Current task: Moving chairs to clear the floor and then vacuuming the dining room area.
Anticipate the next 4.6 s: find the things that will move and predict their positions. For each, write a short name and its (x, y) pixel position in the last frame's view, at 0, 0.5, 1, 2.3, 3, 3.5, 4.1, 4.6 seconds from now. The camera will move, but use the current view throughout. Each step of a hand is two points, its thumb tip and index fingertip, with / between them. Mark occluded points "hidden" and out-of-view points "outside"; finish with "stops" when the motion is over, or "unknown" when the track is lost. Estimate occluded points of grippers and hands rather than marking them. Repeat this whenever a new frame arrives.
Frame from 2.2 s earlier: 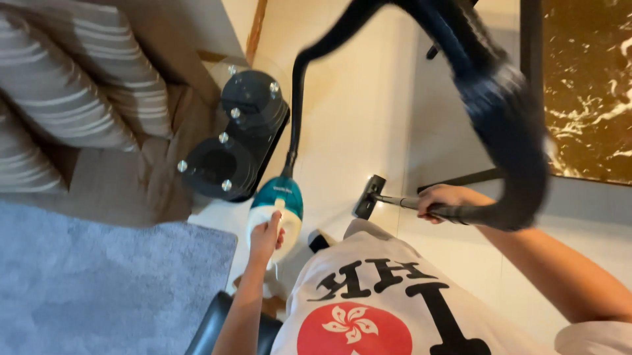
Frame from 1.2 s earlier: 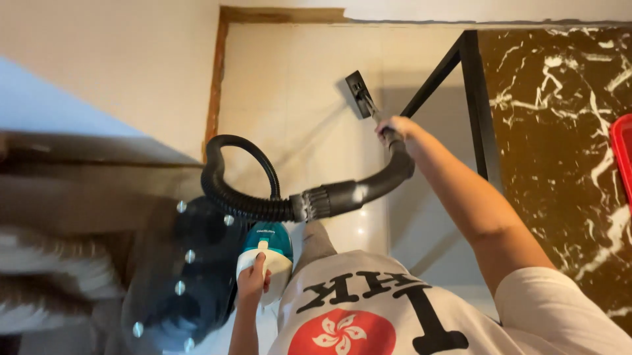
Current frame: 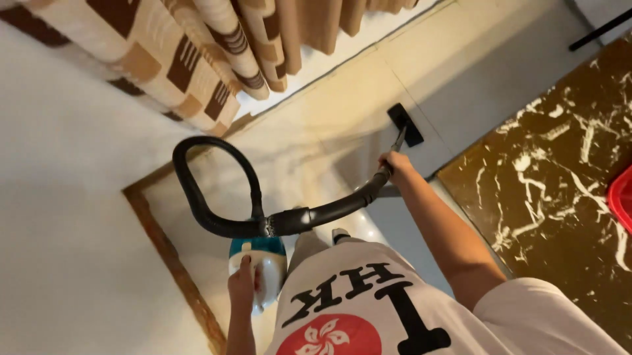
teal and white vacuum cleaner body: (258, 264) (241, 206) (282, 214) (285, 181) (286, 150) (313, 124) (316, 131) (323, 117)
black vacuum wand with hose and floor nozzle: (391, 161) (384, 143) (404, 125) (395, 110) (390, 95) (397, 90) (418, 81) (424, 76)
left hand: (247, 254)/(259, 276) (240, 205)/(249, 224) (280, 208)/(285, 228) (282, 176)/(289, 197) (287, 148)/(291, 169) (310, 124)/(316, 146) (314, 126)/(319, 147) (324, 114)/(327, 137)
right hand: (383, 156)/(383, 157) (379, 132)/(382, 138) (396, 118)/(402, 120) (384, 104)/(389, 109) (384, 85)/(382, 98) (387, 84)/(389, 92) (413, 73)/(414, 82) (420, 67)/(420, 76)

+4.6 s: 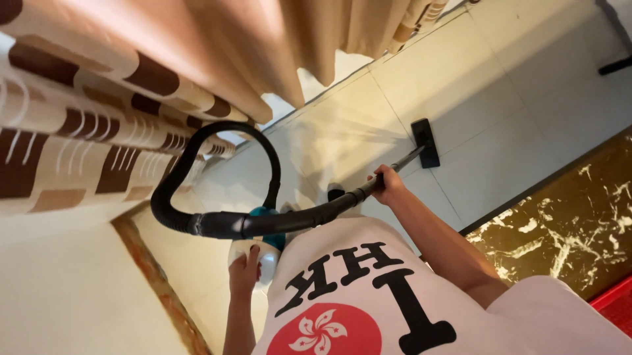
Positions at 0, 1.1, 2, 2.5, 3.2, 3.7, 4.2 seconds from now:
teal and white vacuum cleaner body: (257, 248) (260, 241) (257, 269) (240, 267) (229, 305) (233, 319) (236, 331)
black vacuum wand with hose and floor nozzle: (381, 179) (371, 190) (366, 196) (344, 209) (305, 247) (356, 201) (352, 197)
left hand: (257, 247)/(259, 271) (255, 252)/(257, 271) (253, 266)/(257, 287) (243, 287)/(245, 299) (228, 308)/(228, 311) unknown
right hand: (376, 172)/(379, 175) (363, 185)/(362, 186) (360, 190)/(363, 192) (340, 202)/(346, 202) (302, 243)/(317, 234) (351, 193)/(363, 187) (349, 187)/(361, 185)

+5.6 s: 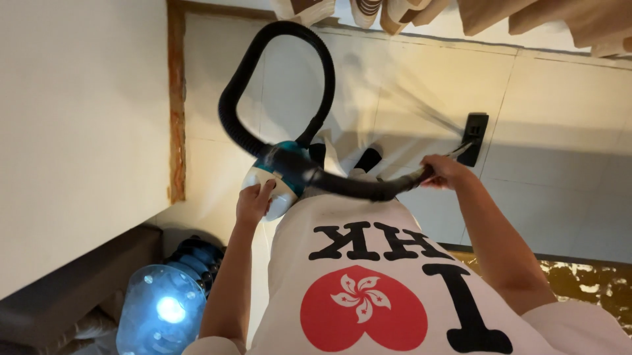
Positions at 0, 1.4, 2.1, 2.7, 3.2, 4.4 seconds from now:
teal and white vacuum cleaner body: (275, 182) (324, 167) (328, 171) (315, 164) (309, 158) (295, 109)
black vacuum wand with hose and floor nozzle: (433, 171) (385, 185) (385, 185) (380, 180) (424, 173) (376, 89)
left hand: (273, 180)/(270, 205) (331, 176)/(318, 191) (343, 178)/(328, 191) (309, 179)/(305, 199) (295, 170)/(289, 195) (290, 116)/(283, 133)
right hand: (421, 163)/(426, 170) (376, 122)/(369, 111) (365, 115)/(369, 117) (351, 173)/(355, 185) (402, 159)/(399, 171) (338, 73)/(339, 94)

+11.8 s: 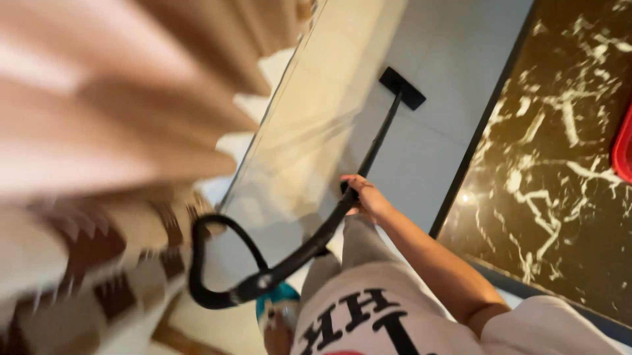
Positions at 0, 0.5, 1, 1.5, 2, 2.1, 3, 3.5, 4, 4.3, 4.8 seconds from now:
teal and white vacuum cleaner body: hidden (290, 339) outside outside outside outside outside outside outside outside outside
black vacuum wand with hose and floor nozzle: (355, 189) (335, 252) (367, 273) outside outside outside outside outside outside outside outside
right hand: (351, 182)/(347, 176) (318, 253)/(321, 250) (363, 304)/(356, 278) outside outside outside outside outside outside outside outside

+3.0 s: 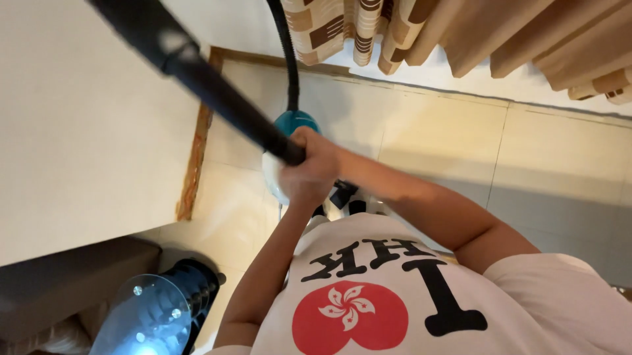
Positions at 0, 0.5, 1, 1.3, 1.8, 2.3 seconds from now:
teal and white vacuum cleaner body: (286, 158) (282, 166) (286, 173) (288, 173) (300, 201) (286, 208)
black vacuum wand with hose and floor nozzle: (304, 160) (301, 164) (308, 171) (312, 176) (360, 155) (368, 159)
left hand: (300, 143)/(312, 160) (310, 151)/(301, 167) (327, 172)/(302, 173) (325, 183)/(295, 174) (297, 196)/(286, 201) (287, 208)/(289, 227)
right hand: (284, 173)/(304, 171) (275, 175)/(298, 177) (276, 176)/(300, 181) (282, 184)/(301, 189) (342, 160)/(349, 155) (362, 141)/(351, 164)

